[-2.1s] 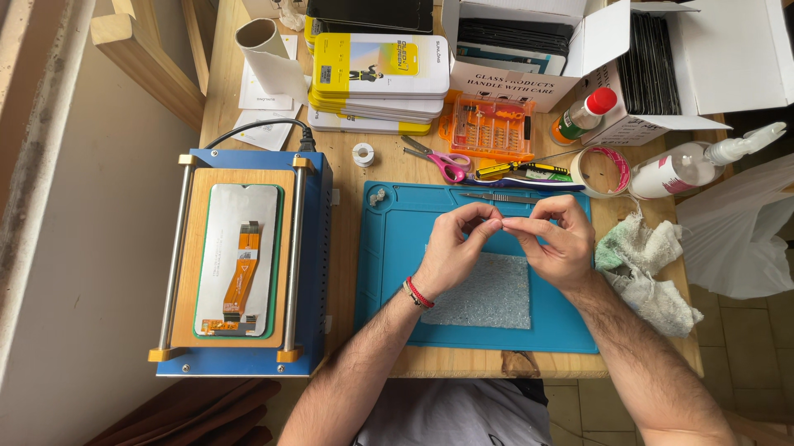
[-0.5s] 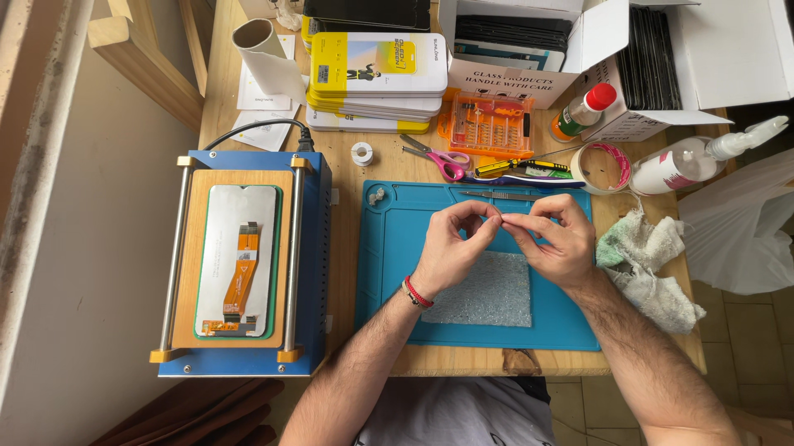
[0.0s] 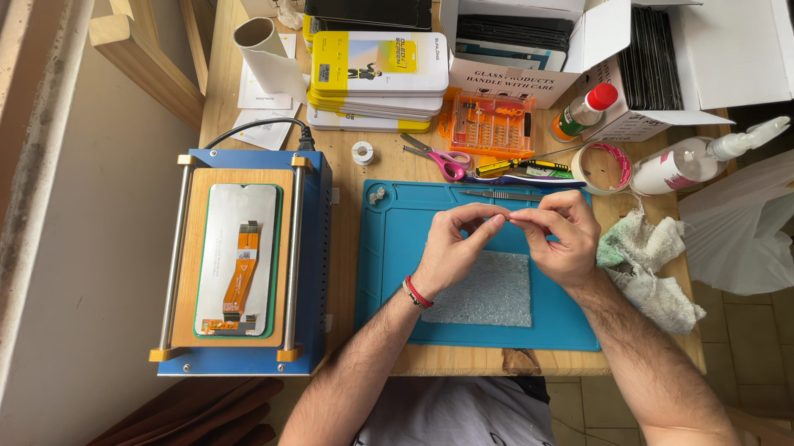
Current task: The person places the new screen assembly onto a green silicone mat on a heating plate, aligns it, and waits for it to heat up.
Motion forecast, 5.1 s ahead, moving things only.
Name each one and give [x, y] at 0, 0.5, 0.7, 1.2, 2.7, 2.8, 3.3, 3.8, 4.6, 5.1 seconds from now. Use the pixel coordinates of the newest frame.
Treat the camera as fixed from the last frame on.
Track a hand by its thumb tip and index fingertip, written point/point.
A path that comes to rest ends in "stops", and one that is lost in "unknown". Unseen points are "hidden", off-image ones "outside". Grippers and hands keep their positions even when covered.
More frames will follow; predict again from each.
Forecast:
thin cutting wire: [509, 216] [506, 216] [505, 218] [502, 221] [508, 209] [508, 209] [526, 208] [519, 204] [509, 219] [508, 224]
right hand: [519, 215]/[516, 216] [515, 217]/[516, 219] [514, 218]/[515, 220] [511, 221]/[514, 222] [516, 207]/[517, 207] [515, 207]/[517, 207] [534, 206]/[536, 207] [533, 204]/[530, 202] [515, 218]/[518, 220] [510, 220]/[513, 222]

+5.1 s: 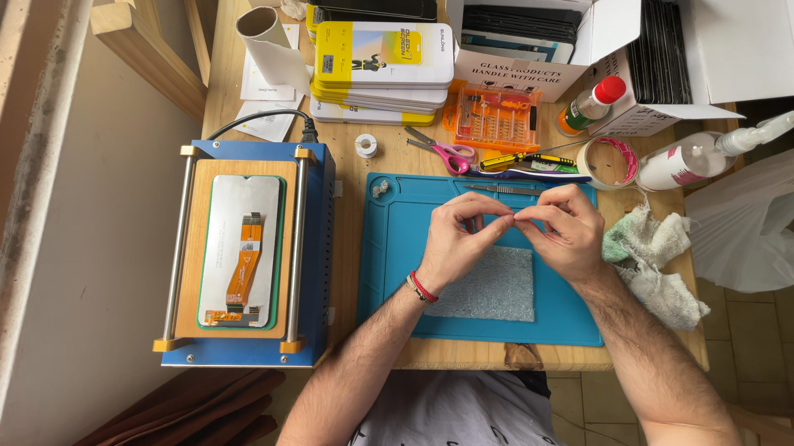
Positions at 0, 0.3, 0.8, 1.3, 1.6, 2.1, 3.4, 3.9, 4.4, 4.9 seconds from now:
thin cutting wire: [514, 218] [504, 211] [507, 210] [503, 212] [505, 212] [516, 203] stops
left hand: [512, 225]/[513, 220] [503, 220]/[505, 218] [507, 219]/[509, 215] [503, 219]/[504, 218] [502, 217]/[504, 218] [508, 218]/[512, 210] [503, 213]/[516, 204] [496, 206]/[510, 205] [496, 207]/[510, 206] [503, 210]/[513, 206]
right hand: [515, 214]/[519, 216] [513, 213]/[510, 213] [518, 210]/[515, 211] [514, 213]/[512, 213] [516, 213]/[514, 212] [526, 203]/[524, 202] [527, 201]/[529, 198] [523, 206]/[529, 201] [533, 202]/[534, 204] [532, 201]/[534, 202]

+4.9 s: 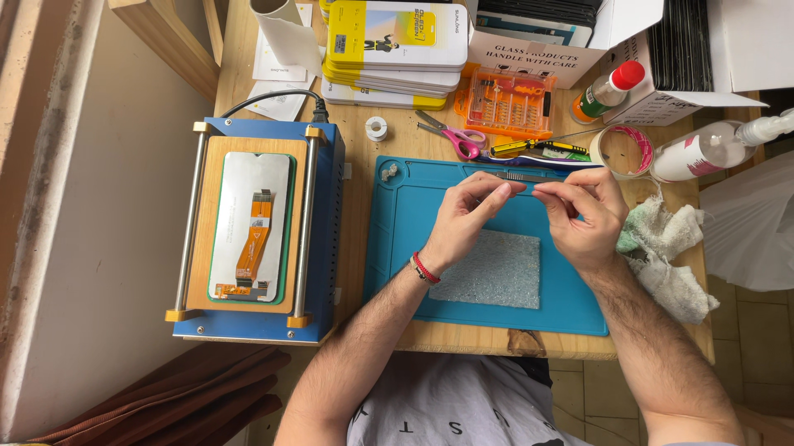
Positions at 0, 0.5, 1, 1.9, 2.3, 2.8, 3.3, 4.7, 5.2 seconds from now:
left hand: [513, 194]/[523, 191] [515, 195]/[525, 195] [513, 197]/[523, 196] [508, 193]/[524, 196] [508, 193]/[524, 197] [508, 193]/[524, 197] [514, 198]/[524, 197] [519, 209]/[519, 203] [508, 198]/[509, 199]
right hand: [543, 186]/[545, 187] [541, 189]/[542, 191] [533, 192]/[534, 190] [544, 188]/[543, 191] [549, 188]/[545, 193] [539, 192]/[541, 193] [530, 197]/[532, 197] [528, 198]/[530, 200] [525, 200]/[533, 193]

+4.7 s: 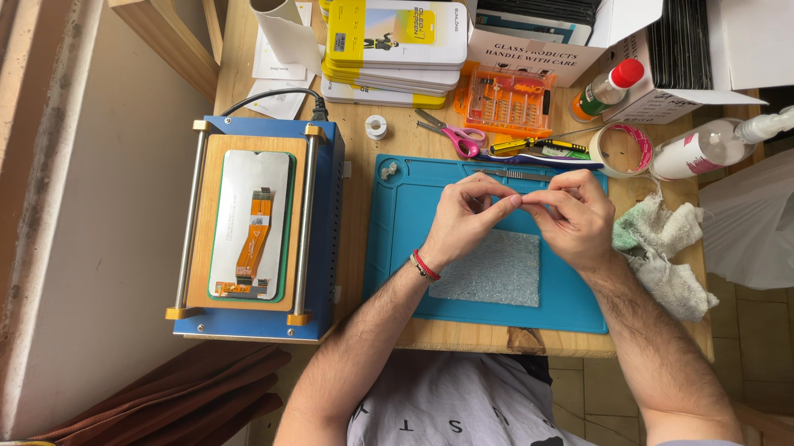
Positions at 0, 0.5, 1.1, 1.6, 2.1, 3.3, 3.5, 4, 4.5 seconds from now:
left hand: [519, 208]/[519, 202] [508, 198]/[510, 199] [503, 192]/[508, 200] [507, 195]/[511, 203] stops

